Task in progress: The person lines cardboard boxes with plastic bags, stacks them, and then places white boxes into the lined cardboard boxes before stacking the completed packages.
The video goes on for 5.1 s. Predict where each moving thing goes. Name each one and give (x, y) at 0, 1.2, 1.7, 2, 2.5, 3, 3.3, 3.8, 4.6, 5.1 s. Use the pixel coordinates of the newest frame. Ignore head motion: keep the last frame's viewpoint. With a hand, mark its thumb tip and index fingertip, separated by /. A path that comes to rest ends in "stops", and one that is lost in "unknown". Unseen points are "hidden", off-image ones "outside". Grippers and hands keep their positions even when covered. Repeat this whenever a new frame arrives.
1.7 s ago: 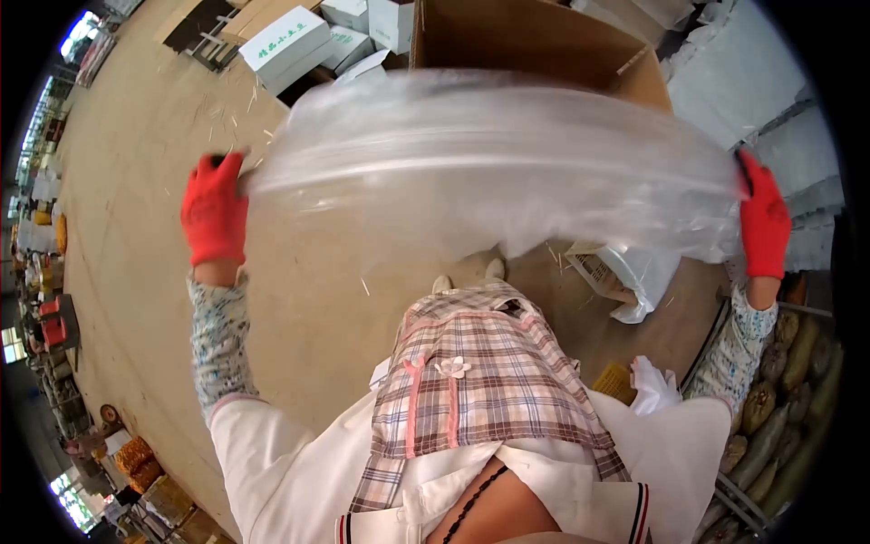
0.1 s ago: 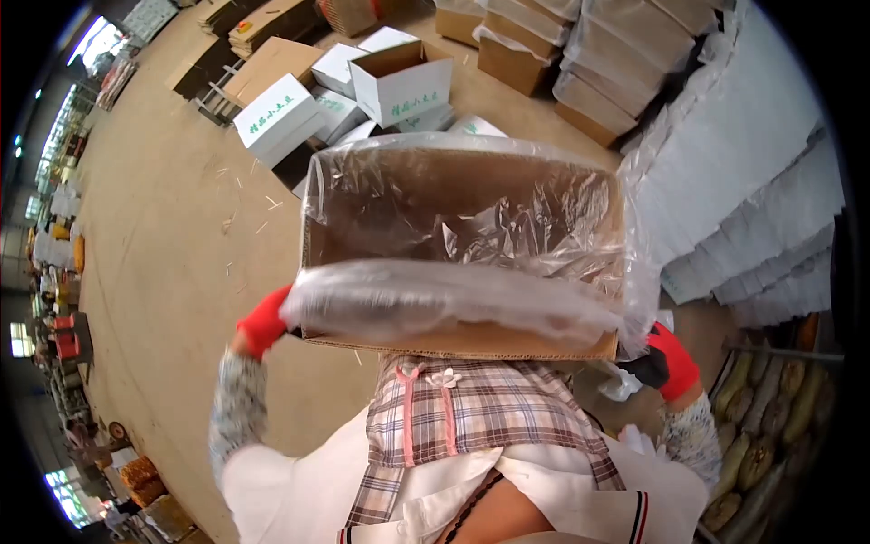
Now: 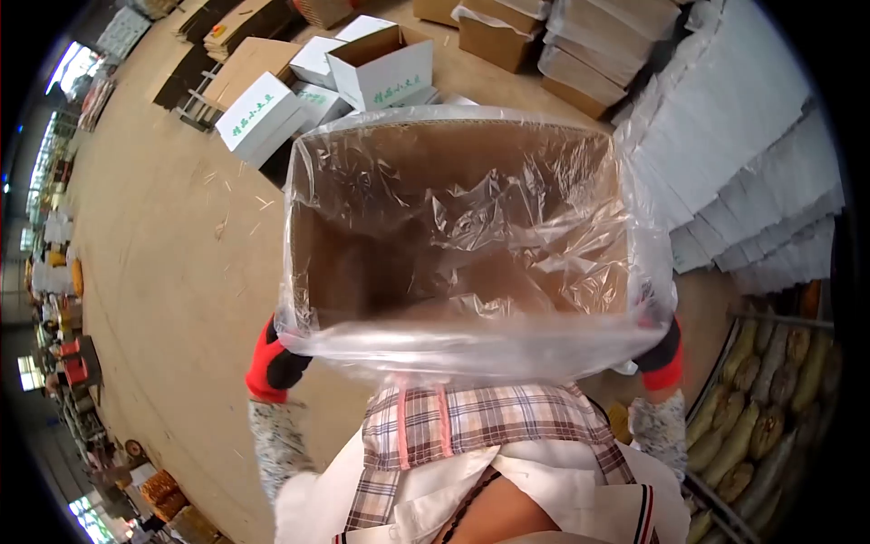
clear plastic liner bag: (469, 252) (458, 202) stops
white cardboard box with green print: hidden hidden (524, 425) (724, 359) (495, 188) (449, 174) (507, 184) (453, 228) stops
clear plastic liner bag: hidden hidden hidden hidden hidden hidden hidden (641, 303) (651, 321) (566, 391)

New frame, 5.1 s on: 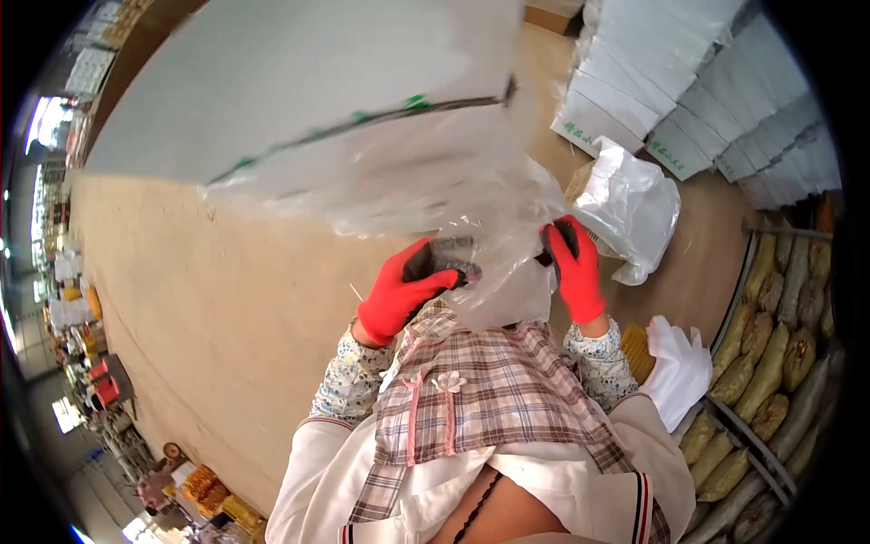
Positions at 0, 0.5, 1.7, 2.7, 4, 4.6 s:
white cardboard box with green print: (299, 82) (299, 82) (299, 82) (299, 82) (299, 82) (354, 36)
clear plastic liner bag: (500, 252) (430, 287) (268, 298) (155, 178) (267, 63) (352, 43)
left hand: (458, 278)/(459, 239) (341, 278)/(367, 272) (156, 311)/(159, 298) (48, 319)/(39, 283) (138, 230)/(142, 209) (208, 188)/(213, 178)
right hand: (548, 243)/(547, 231) (541, 282)/(538, 280) (697, 185)/(671, 123) outside (622, 57)/(620, 18) outside

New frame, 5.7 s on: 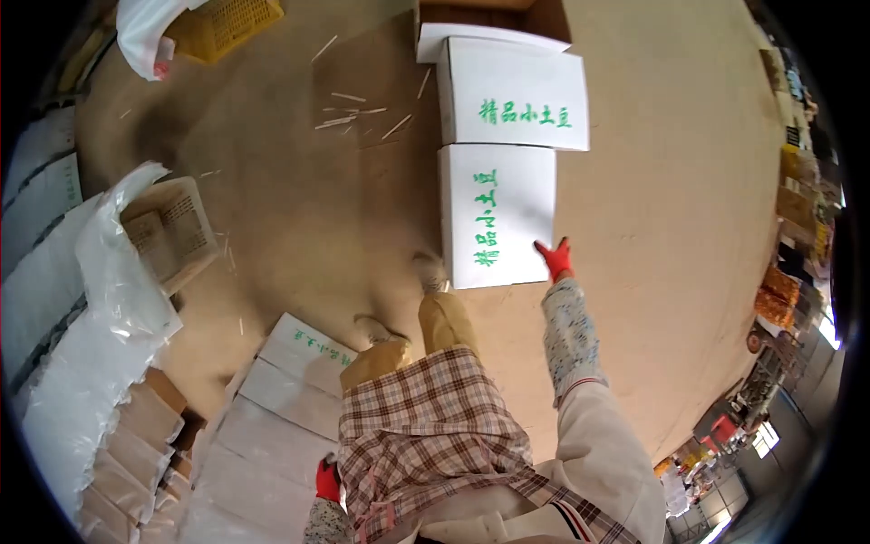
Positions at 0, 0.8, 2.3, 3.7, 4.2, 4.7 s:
white cardboard box with green print: (498, 218) (254, 259) (244, 279) (253, 309) stops
white cardboard box with green print: (514, 95) (508, 93) (223, 154) stops
white cardboard box with green print: (492, 24) (492, 24) (458, 26) (93, 320) stops
clear plastic liner bag: hidden hidden hidden (93, 396) (154, 438) (159, 434)
left hand: (331, 461)/(331, 451) (235, 304)/(235, 301) (256, 303)/(263, 297) (171, 414)/(170, 401) (170, 464)/(171, 456) (157, 444)/(163, 435)
right hand: (532, 244)/(562, 239) (462, 148)/(467, 127) (439, 43)/(443, 36) (92, 394)/(92, 392) (133, 418)/(133, 410) (136, 423)/(140, 420)

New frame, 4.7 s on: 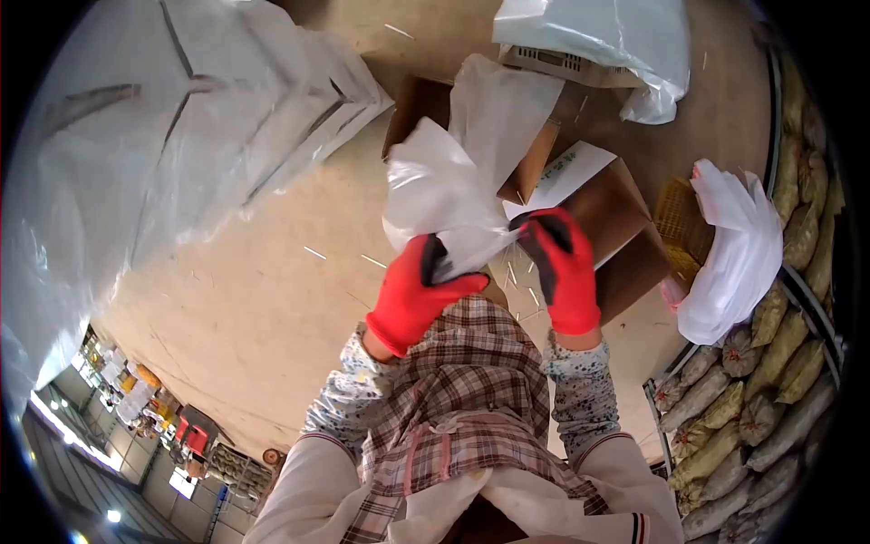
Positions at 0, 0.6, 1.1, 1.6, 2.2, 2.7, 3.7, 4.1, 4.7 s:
clear plastic liner bag: (455, 177) (462, 190) (359, 184) (391, 107) (407, 139) (422, 102) (417, 172) (459, 177) (443, 165)
left hand: (478, 275)/(463, 220) (432, 230)/(441, 200) (214, 255)/(262, 237) (338, 183)/(358, 174) (389, 164)/(395, 132) (360, 223)/(378, 205) (375, 230)/(377, 193) (303, 192)/(308, 183) (414, 211)/(427, 190)
right hand: (520, 237)/(515, 235) (497, 290)/(491, 265) (552, 181)/(553, 167) (538, 154)/(533, 135) (518, 212)/(510, 182) (632, 151)/(588, 112) (506, 203)/(496, 175) (624, 260)/(615, 233) (478, 167)/(471, 151)

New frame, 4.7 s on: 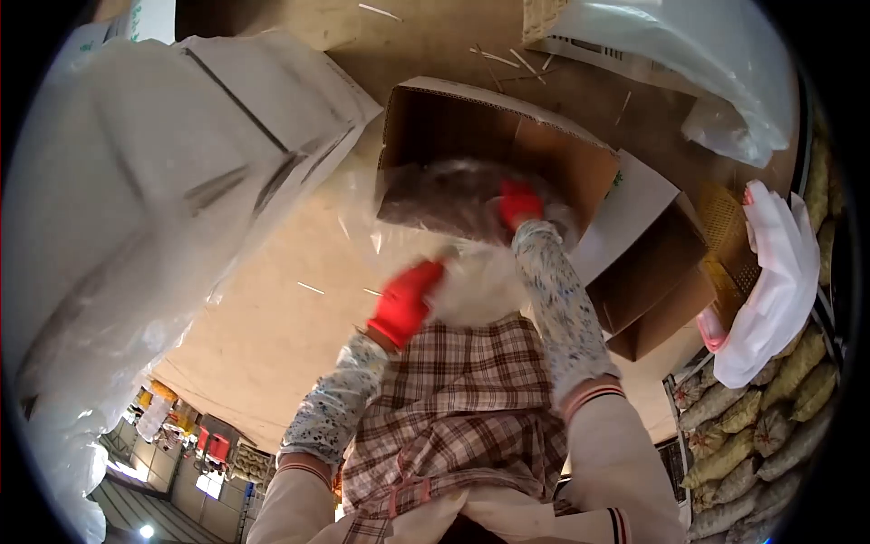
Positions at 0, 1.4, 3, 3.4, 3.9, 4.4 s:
white cardboard box with green print: (496, 163) (477, 152) (468, 195) (476, 168) (465, 151) (465, 151)
white cardboard box with green print: (639, 238) (639, 238) (639, 238) (639, 238) (635, 243) (593, 247)
clear plastic liner bag: (455, 224) (481, 200) (473, 225) (478, 174) (458, 159) (458, 159)
left hand: (419, 290)/(435, 262) (521, 168)/(527, 151) (382, 272)/(388, 269) (360, 204)/(365, 195) (447, 268)/(442, 239) (473, 257)/(478, 241)
right hand: (499, 202)/(488, 179) (584, 212)/(594, 196) (585, 235)/(578, 229) (605, 210)/(610, 197) (606, 257)/(616, 254) (601, 444)/(600, 418)

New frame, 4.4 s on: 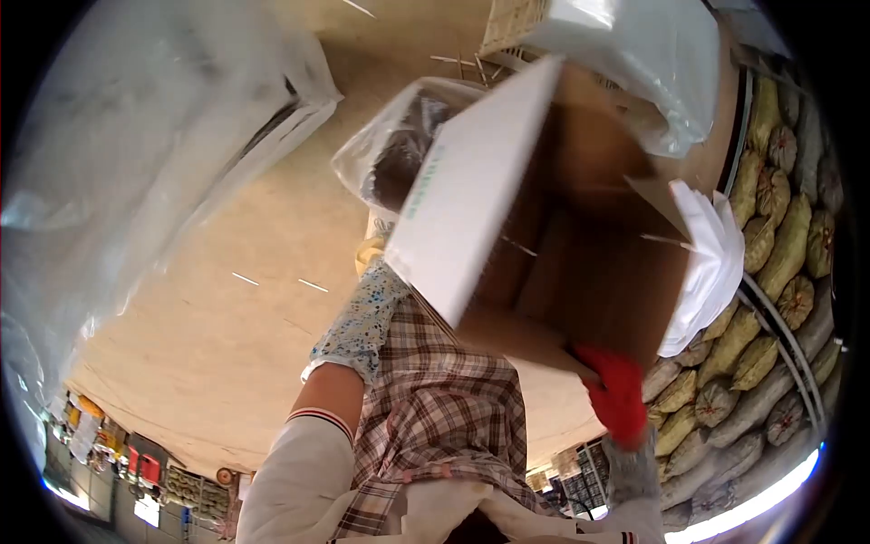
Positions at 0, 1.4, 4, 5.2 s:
white cardboard box with green print: (544, 224) (503, 202) (471, 223) (471, 223)
clear plastic liner bag: hidden (699, 48) (526, 306) (482, 198)
left hand: (425, 242)/(430, 228) (407, 189)/(372, 144) (225, 247)/(247, 215) (308, 115)/(299, 109)
right hand: (587, 369)/(582, 344) (746, 45)/(741, 40) (672, 349)/(677, 324) (596, 234)/(597, 225)

